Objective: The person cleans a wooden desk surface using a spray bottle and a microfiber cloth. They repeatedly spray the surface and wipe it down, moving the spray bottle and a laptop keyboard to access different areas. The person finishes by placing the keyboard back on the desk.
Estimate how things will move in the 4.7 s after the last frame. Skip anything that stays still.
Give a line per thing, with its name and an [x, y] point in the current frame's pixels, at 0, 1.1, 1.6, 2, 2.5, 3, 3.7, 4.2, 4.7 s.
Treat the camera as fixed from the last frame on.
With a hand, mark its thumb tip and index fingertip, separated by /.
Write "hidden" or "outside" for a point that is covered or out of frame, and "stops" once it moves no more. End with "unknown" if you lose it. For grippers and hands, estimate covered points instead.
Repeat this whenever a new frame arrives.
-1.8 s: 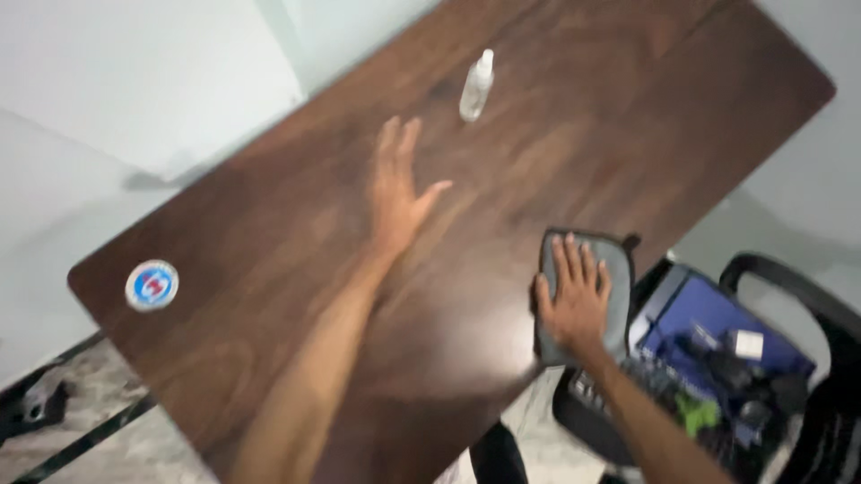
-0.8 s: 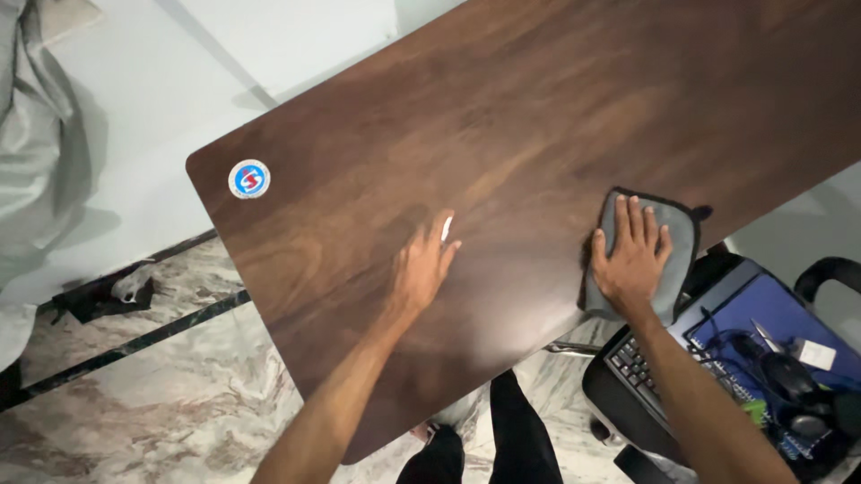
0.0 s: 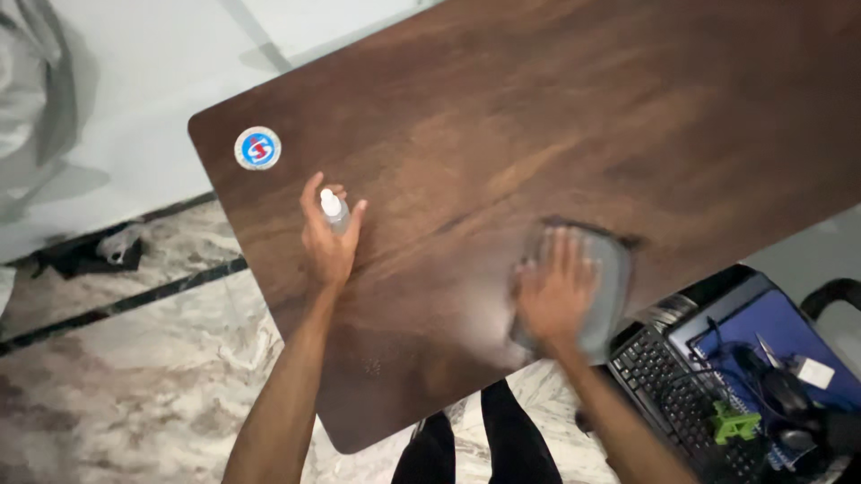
small clear spray bottle with white nozzle: [335, 211] [339, 232] [344, 219] [346, 215] [340, 217] [336, 226] [332, 222] [344, 216] [343, 226]
gray microfiber cloth with black trim: [576, 290] [553, 153] [558, 271] [426, 325] [484, 238] [436, 213] [367, 376] [488, 320] [690, 205]
right hand: [521, 272]/[547, 233] [500, 144]/[517, 106] [507, 242]/[534, 209] [419, 311]/[413, 268] [446, 241]/[458, 194] [411, 256]/[402, 210] [335, 389]/[333, 335] [455, 309]/[486, 278] [650, 190]/[689, 158]

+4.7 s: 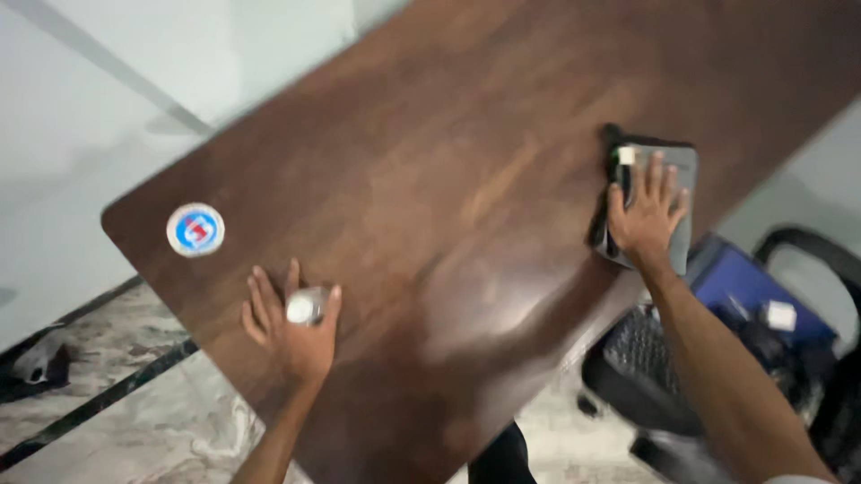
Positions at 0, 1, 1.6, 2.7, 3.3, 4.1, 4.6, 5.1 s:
small clear spray bottle with white nozzle: [307, 307] [495, 194] [538, 119] [471, 110] [310, 177] [327, 182] [333, 150] [516, 33]
gray microfiber cloth with black trim: [647, 204] [667, 241] [672, 244] [676, 234] [469, 133] [462, 127] [516, 201] [726, 115]
left hand: [339, 293]/[294, 263] [516, 220]/[474, 150] [545, 142]/[541, 80] [489, 129]/[489, 83] [340, 165]/[307, 165] [352, 167]/[311, 158] [342, 134]/[320, 130] [529, 36]/outside
right hand: [608, 196]/[636, 159] [633, 238]/[652, 195] [634, 243]/[651, 201] [634, 238]/[653, 194] [443, 186]/[438, 133] [462, 162]/[430, 120] [500, 236]/[470, 199] [685, 118]/[706, 75]

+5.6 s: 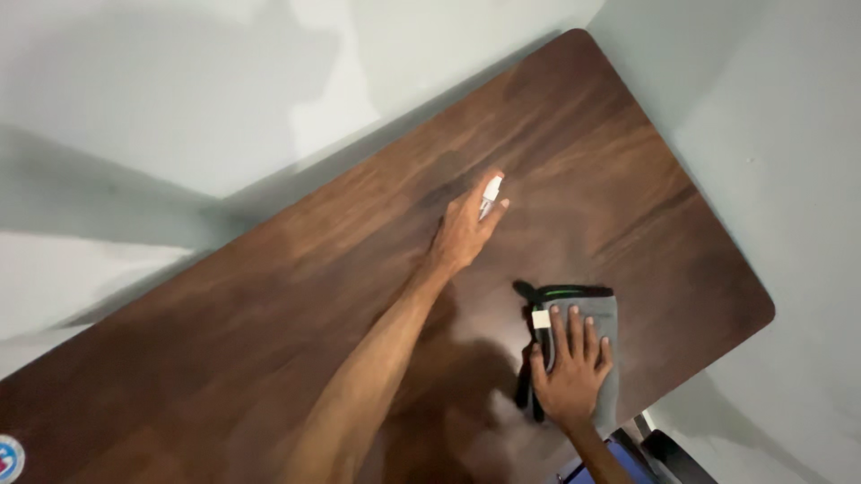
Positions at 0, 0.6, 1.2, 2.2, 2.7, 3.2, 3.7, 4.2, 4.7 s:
small clear spray bottle with white nozzle: [488, 200] [475, 173] [313, 238] [315, 245] [305, 240] [303, 246] [295, 252] [290, 238] [290, 238]
gray microfiber cloth with black trim: [570, 355] [576, 353] [606, 100] [495, 152] [616, 297] [605, 255] [518, 133] [536, 217] [494, 216]
left hand: [505, 205]/[495, 170] [495, 183]/[497, 154] [345, 230]/[310, 210] [345, 232]/[309, 207] [338, 234]/[299, 211] [333, 240]/[291, 216] [325, 244]/[279, 218] [331, 289]/[260, 273] [516, 234]/[466, 199]
right hand: [536, 349]/[555, 310] [540, 347]/[562, 310] [551, 121]/[569, 76] [474, 180]/[465, 136] [581, 273]/[621, 250] [575, 287]/[566, 243] [465, 142]/[506, 88] [574, 219]/[599, 175] [587, 223]/[609, 185]

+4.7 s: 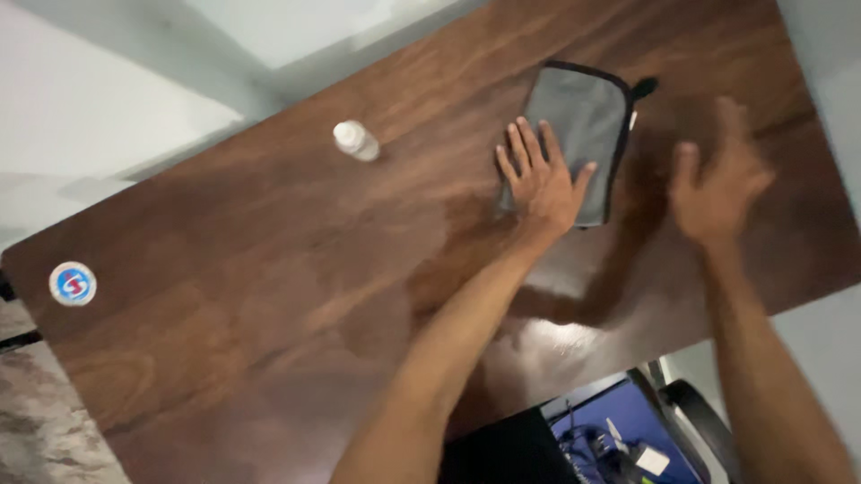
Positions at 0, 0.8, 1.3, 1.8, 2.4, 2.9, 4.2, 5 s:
gray microfiber cloth with black trim: [570, 142] [676, 139] outside [805, 142] [698, 168] outside outside [717, 193]
left hand: [591, 165]/[544, 121] [598, 89]/[583, 47] [505, 67]/[490, 16] [507, 69]/[488, 17] [513, 68]/[490, 14] [518, 77]/[504, 22] [513, 59]/[495, 6] [515, 61]/[494, 9]
right hand: [677, 156]/[711, 115] [710, 149]/[776, 115] outside [720, 155]/[805, 109] [632, 193]/[687, 136] outside outside [655, 191]/[724, 157]

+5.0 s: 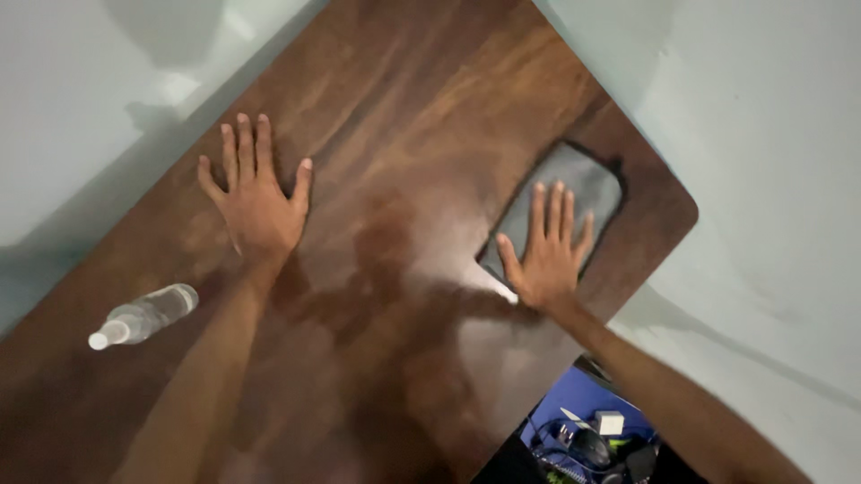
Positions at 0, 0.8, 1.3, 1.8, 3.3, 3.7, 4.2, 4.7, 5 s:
gray microfiber cloth with black trim: [553, 222] [597, 106] [569, 181] [542, 13] [576, 179] [598, 224] outside [615, 181] [595, 257]
left hand: [309, 162]/[261, 116] [317, 160]/[276, 110] [313, 156]/[273, 103] [311, 150]/[271, 94] [308, 169]/[263, 120] [303, 166]/[253, 118] [307, 165]/[261, 116] [303, 167]/[254, 119] [306, 172]/[256, 126]
right hand: [502, 236]/[545, 186] [543, 127]/[590, 75] [524, 223]/[542, 162] [487, 61]/outside [529, 222]/[549, 155] [549, 237]/[594, 190] [397, 14]/outside [558, 213]/[591, 154] [544, 268]/[584, 221]

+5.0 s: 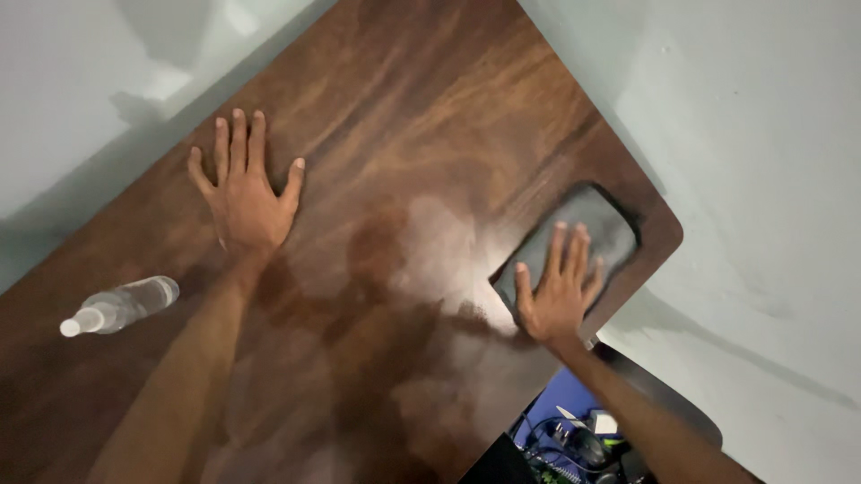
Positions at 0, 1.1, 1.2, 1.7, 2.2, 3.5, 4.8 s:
gray microfiber cloth with black trim: [566, 257] [591, 200] [634, 231] [552, 97] [371, 115] [331, 107] hidden
left hand: [301, 161]/[257, 114] [300, 163]/[257, 115] [301, 161]/[259, 114] [306, 156]/[261, 108] [285, 162]/[253, 117] [285, 186]/[254, 132] [265, 184]/[231, 131]
right hand: [520, 265]/[559, 223] [545, 235]/[564, 179] [577, 243]/[617, 203] [497, 106]/[542, 61] [329, 164]/[340, 94] [275, 136]/[290, 67] unknown

